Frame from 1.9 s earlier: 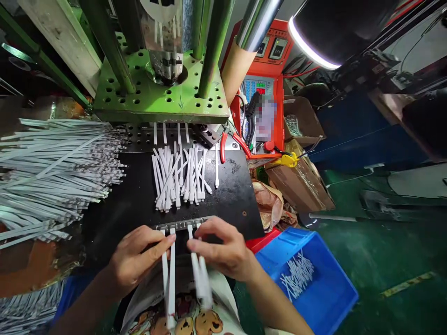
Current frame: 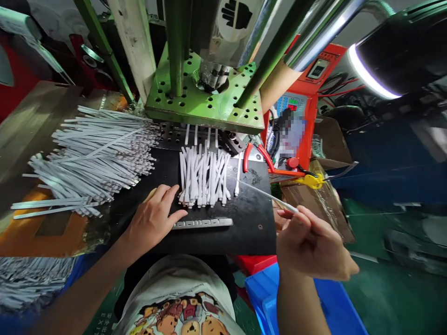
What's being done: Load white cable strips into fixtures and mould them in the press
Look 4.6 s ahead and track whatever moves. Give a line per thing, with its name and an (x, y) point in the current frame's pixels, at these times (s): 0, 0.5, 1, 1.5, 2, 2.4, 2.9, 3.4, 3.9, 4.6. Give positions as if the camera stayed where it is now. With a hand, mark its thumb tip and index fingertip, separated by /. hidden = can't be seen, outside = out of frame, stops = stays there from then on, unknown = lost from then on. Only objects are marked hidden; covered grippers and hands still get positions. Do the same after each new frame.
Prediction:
metal fixture bar: (199, 223) (199, 223) (191, 216) (182, 220) (187, 219) (187, 219) (194, 220) (197, 221) (189, 219) (191, 218)
white cable strip: hidden hidden hidden hidden hidden (156, 183) (211, 241) (209, 244) (209, 244) (229, 245)
white cable strip: hidden hidden hidden hidden hidden outside (134, 263) (199, 241) (189, 244) (189, 244)
white cable strip: hidden hidden hidden hidden hidden hidden hidden hidden (152, 173) (212, 239)
left hand: (180, 207)/(179, 188) (196, 204)/(195, 179) (172, 217)/(171, 213) (85, 212)/(93, 205) (62, 184)/(72, 182) (113, 209)/(109, 198) (184, 224)/(189, 222) (182, 222)/(184, 217) (126, 168)/(130, 171) (167, 212)/(175, 209)
right hand: (286, 212)/(288, 206) (241, 210)/(239, 202) (227, 218)/(223, 213) (182, 216)/(180, 214) (139, 169)/(139, 168) (198, 196)/(193, 201) (205, 228)/(196, 224) (192, 203)/(176, 206) (174, 178)/(172, 180) (216, 227)/(206, 223)

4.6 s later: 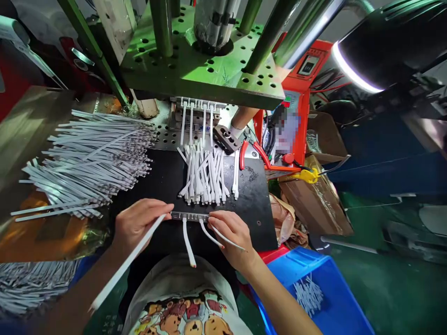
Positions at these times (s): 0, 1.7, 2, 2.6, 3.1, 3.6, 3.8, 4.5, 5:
metal fixture bar: (190, 217) (193, 214) (193, 214) (192, 200) hidden hidden hidden hidden hidden
metal fixture bar: (198, 106) hidden (240, 172) (204, 232) (197, 228) stops
white plastic runner: (198, 102) hidden (250, 172) (205, 229) (198, 224) stops
white cable strip: (227, 240) (214, 241) (214, 241) (214, 243) (212, 173) (211, 132) stops
white cable strip: (189, 244) (189, 244) (189, 244) (177, 240) (186, 169) (192, 130) stops
white cable strip: (211, 236) (211, 236) (211, 236) (206, 240) (205, 168) (204, 129) (204, 131) stops
white cable strip: (129, 262) (171, 237) (171, 237) (160, 235) (175, 168) (184, 128) stops
pair of moulded white cables: (187, 125) (183, 125) (271, 194) (189, 259) stops
pair of moulded white cables: (207, 127) (207, 129) (321, 200) (227, 259) stops
left hand: (166, 211)/(174, 207) (191, 107)/(192, 98) (159, 167)/(177, 158) (159, 194)/(168, 191) unknown
right hand: (215, 224)/(205, 221) (222, 101)/(217, 102) (273, 184)/(265, 177) (242, 231)/(230, 219) unknown

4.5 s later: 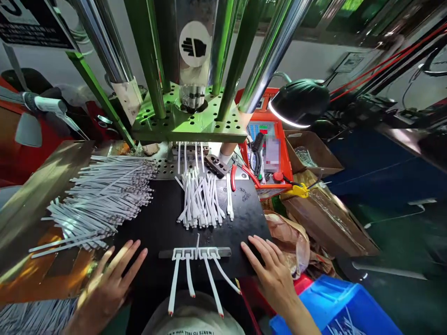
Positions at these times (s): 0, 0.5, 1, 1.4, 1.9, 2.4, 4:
metal fixture bar: (195, 253) (195, 253) (195, 253) (193, 253) (201, 251) (206, 250) (183, 251)
white plastic runner: (196, 249) (196, 249) (196, 249) (196, 249) (291, 226) hidden hidden
pair of moulded white cables: (182, 282) (182, 282) (182, 282) (182, 282) (182, 282) (192, 283) hidden
right hand: (258, 266)/(243, 246) (263, 267)/(242, 244) (249, 267)/(240, 245) (214, 247)/(210, 254) (297, 218)/(290, 213) (238, 257)/(228, 249) (208, 249)/(203, 250)

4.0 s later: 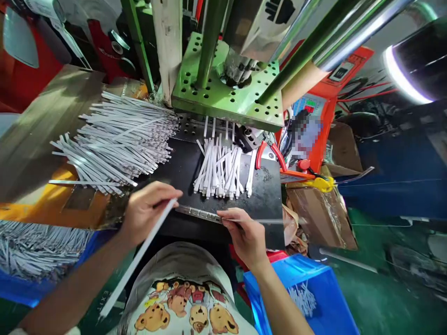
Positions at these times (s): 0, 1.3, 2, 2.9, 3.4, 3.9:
white plastic runner: hidden hidden hidden (232, 97) (238, 109) (244, 121)
white cable strip: (233, 131) (233, 131) (233, 131) (233, 131) (248, 144) (264, 158)
white cable strip: (227, 130) (227, 130) (227, 130) (227, 130) (240, 142) (254, 156)
white cable strip: (255, 221) (237, 246) (237, 246) (241, 242) (238, 238) (238, 238)
white cable strip: (138, 258) (217, 238) stops
white cable strip: hidden hidden (205, 165) (250, 243) stops
white cable strip: hidden hidden (118, 246) (187, 241) (192, 231) (192, 231)
left hand: (175, 200)/(178, 195) (111, 183)/(111, 187) (148, 187)/(148, 177) (193, 218)/(201, 216) unknown
right hand: (226, 217)/(221, 218) (157, 155)/(157, 155) (227, 194)/(224, 199) (231, 223)/(227, 225) unknown

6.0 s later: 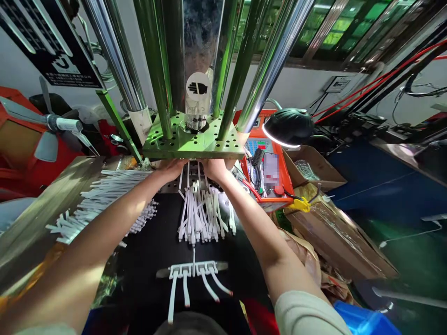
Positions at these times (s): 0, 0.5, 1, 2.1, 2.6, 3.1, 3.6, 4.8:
white plastic runner: (193, 265) (193, 265) (193, 265) (194, 264) (280, 236) hidden hidden hidden
white cable strip: (221, 285) (221, 285) (221, 285) (221, 285) (221, 285) (230, 292) (216, 203) hidden
white cable strip: (186, 290) (186, 290) (186, 290) (186, 290) (186, 290) (193, 294) (184, 220) hidden
white cable strip: (210, 288) (210, 288) (210, 288) (210, 288) (210, 288) (214, 288) (209, 210) hidden
white cable strip: (172, 298) (172, 298) (172, 298) (172, 298) (172, 298) (187, 298) (178, 221) hidden
left hand: (187, 163)/(192, 158) (136, 306)/(146, 275) (117, 295)/(145, 273) (165, 273)/(173, 271) (172, 271)/(175, 266) (181, 284)/(192, 268) (186, 231)/(178, 245) (191, 229)/(183, 212)

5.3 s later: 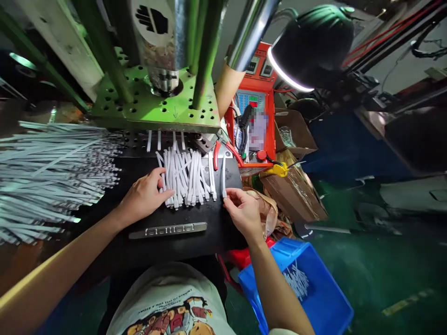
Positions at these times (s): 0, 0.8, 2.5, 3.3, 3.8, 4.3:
white cable strip: (223, 177) (220, 167) (213, 177) stops
white cable strip: hidden hidden (209, 226) (180, 245) (176, 249) (176, 249)
white cable strip: hidden hidden outside (165, 267) (165, 264) (165, 264)
metal fixture bar: (168, 230) (168, 231) (156, 234) (173, 233) (160, 234) (163, 232)
left hand: (173, 190)/(166, 172) (149, 221)/(155, 218) (107, 232)/(111, 223) (155, 237)/(158, 228) (36, 176)/(54, 177) (86, 223)/(86, 206)
right hand: (226, 198)/(224, 194) (222, 178)/(223, 180) (182, 225)/(179, 228) (174, 218)/(154, 225) (123, 184)/(120, 186) (188, 232)/(190, 234)

